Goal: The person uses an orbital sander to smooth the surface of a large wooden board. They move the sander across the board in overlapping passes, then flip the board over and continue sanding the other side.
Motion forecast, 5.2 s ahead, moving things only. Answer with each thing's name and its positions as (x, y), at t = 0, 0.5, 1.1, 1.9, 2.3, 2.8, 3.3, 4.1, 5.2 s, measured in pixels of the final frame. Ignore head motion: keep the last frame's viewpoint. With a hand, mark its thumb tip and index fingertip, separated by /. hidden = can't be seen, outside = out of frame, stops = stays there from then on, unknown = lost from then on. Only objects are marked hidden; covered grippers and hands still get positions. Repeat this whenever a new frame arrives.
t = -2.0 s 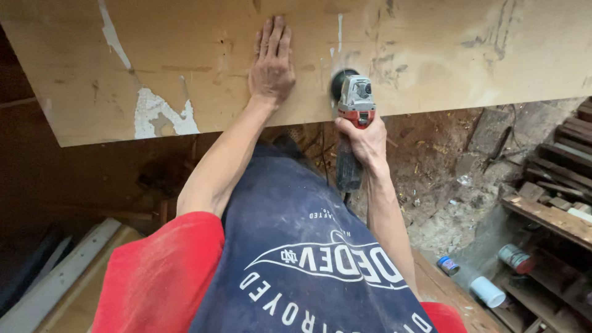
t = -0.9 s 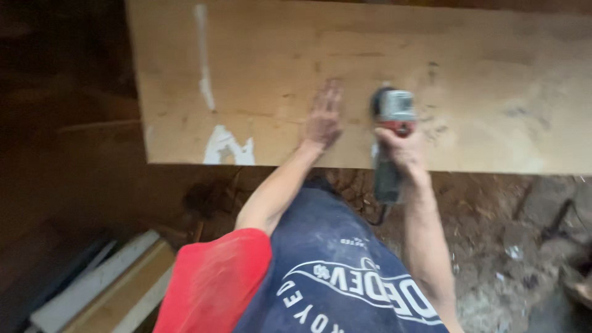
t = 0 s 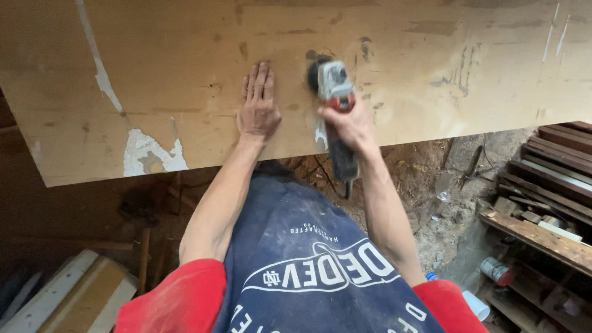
red and gray power sander: (339, 109) (331, 166) (355, 169) (348, 169) (346, 170) (351, 169) (327, 162) (338, 155) (345, 92)
right hand: (324, 113)/(332, 102) (318, 171)/(334, 151) (342, 169)/(359, 160) (330, 169)/(348, 158) (329, 170)/(346, 158) (334, 171)/(351, 159) (317, 166)/(336, 148) (316, 159)/(332, 146) (324, 94)/(338, 82)

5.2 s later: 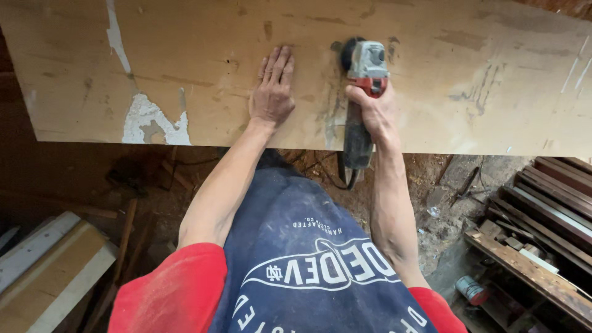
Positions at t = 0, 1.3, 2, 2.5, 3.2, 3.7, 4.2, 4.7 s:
red and gray power sander: (367, 93) (371, 158) (347, 168) (379, 161) (358, 150) (366, 142) (369, 134) (308, 60)
left hand: (282, 82)/(289, 55) (294, 75)/(295, 55) (298, 78)/(295, 53) (298, 74)/(296, 53) (296, 75)/(296, 53) (295, 76)/(299, 54) (291, 79)/(298, 49) (217, 99)/(209, 78)
right hand: (346, 91)/(360, 81) (356, 159)/(372, 146) (339, 170)/(359, 153) (360, 154)/(375, 148) (341, 150)/(356, 138) (353, 143)/(366, 133) (353, 130)/(367, 117) (291, 59)/(304, 49)

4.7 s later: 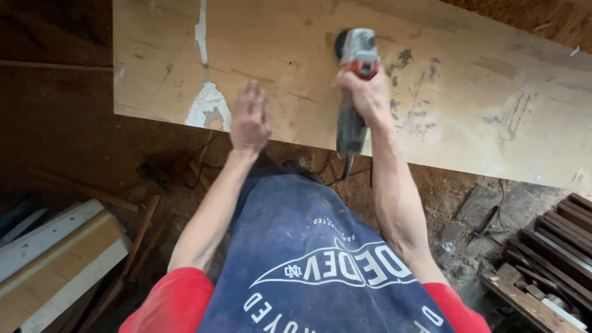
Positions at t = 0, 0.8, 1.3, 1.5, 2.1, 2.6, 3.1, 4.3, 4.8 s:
red and gray power sander: (358, 77) (404, 134) (419, 146) (418, 138) (456, 120) (434, 130) (420, 163) (403, 171) (406, 171)
left hand: (265, 107)/(260, 88) (162, 56)/(127, 61) (322, 108)/(289, 95) (341, 109)/(325, 83) (360, 98)/(354, 68) (357, 97)/(354, 69) (356, 94)/(357, 69) (350, 95)/(366, 76) (355, 91)/(368, 76)
right hand: (344, 75)/(354, 67) (392, 132)/(400, 125) (410, 145)/(415, 137) (407, 135)/(417, 130) (442, 117)/(441, 118) (425, 127)/(431, 123) (409, 162)/(420, 153) (390, 169)/(405, 159) (394, 170)/(412, 158)

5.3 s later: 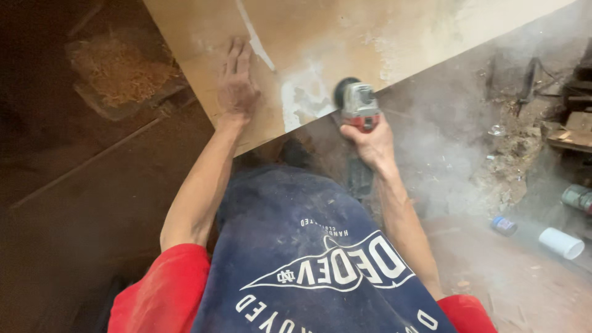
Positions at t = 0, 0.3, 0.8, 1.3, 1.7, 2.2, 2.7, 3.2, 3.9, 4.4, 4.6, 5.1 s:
red and gray power sander: (361, 126) (358, 123) (314, 128) (318, 104) (316, 132) (312, 146) (364, 124) (346, 130) (322, 142) (320, 128) (311, 130) (316, 121)
right hand: (340, 129)/(356, 113) (335, 128)/(352, 115) (301, 135)/(321, 106) (301, 114)/(315, 98) (300, 142)/(316, 107) (299, 158)/(316, 135) (347, 131)/(363, 115) (329, 133)/(345, 117) (308, 148)/(327, 124) (299, 139)/(320, 119) (298, 139)/(315, 109) (295, 135)/(313, 110)

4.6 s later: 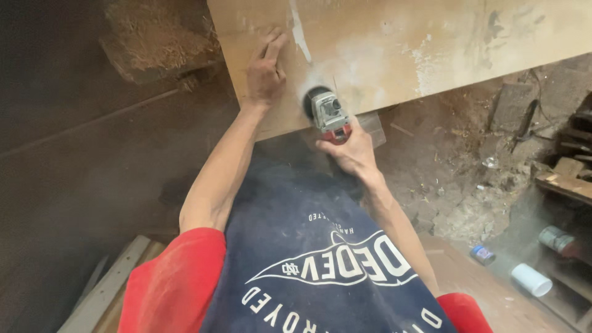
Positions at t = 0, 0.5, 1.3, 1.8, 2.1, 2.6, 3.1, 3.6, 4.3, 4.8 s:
red and gray power sander: (337, 137) (343, 128) (343, 149) (332, 149) (332, 141) (348, 126) (364, 126) (349, 119) (318, 15) outside
left hand: (275, 56)/(285, 37) (277, 55)/(284, 38) (284, 53)/(286, 41) (284, 51)/(287, 39) (284, 50)/(287, 39) (281, 52)/(287, 39) (284, 56)/(291, 42) (280, 54)/(282, 35) (279, 51)/(272, 25) (295, 61)/(275, 30)
right hand: (324, 143)/(344, 117) (321, 138)/(341, 118) (317, 159)/(334, 136) (321, 157)/(340, 127) (320, 150)/(339, 126) (331, 135)/(348, 117) (347, 130)/(366, 112) (331, 126)/(350, 112) (298, 18)/(308, 4) outside

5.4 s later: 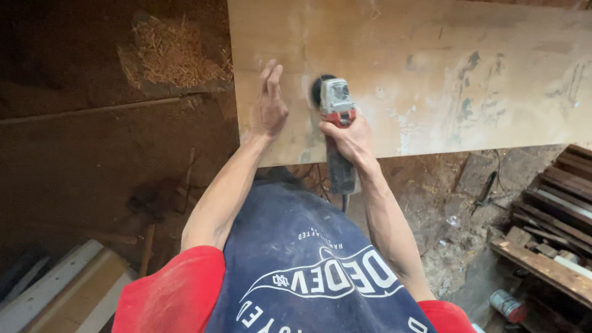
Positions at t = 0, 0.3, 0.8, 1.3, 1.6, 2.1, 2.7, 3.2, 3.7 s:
red and gray power sander: (339, 123) (324, 113) (315, 65) (336, 99) (373, 141) (391, 150) (343, 170) (344, 171) (343, 153)
left hand: (274, 90)/(278, 65) (274, 91)/(278, 64) (278, 90)/(275, 67) (278, 90)/(279, 68) (285, 87)/(278, 66) (309, 99)/(293, 68) (294, 84)/(297, 72) (291, 78)/(293, 70) (285, 75)/(292, 62)
right hand: (322, 126)/(336, 114) (309, 117)/(325, 104) (299, 69)/(308, 61) (316, 102)/(329, 91) (359, 144)/(371, 133) (378, 149)/(388, 143) (331, 175)/(348, 158) (328, 178)/(345, 163) (327, 157)/(339, 142)

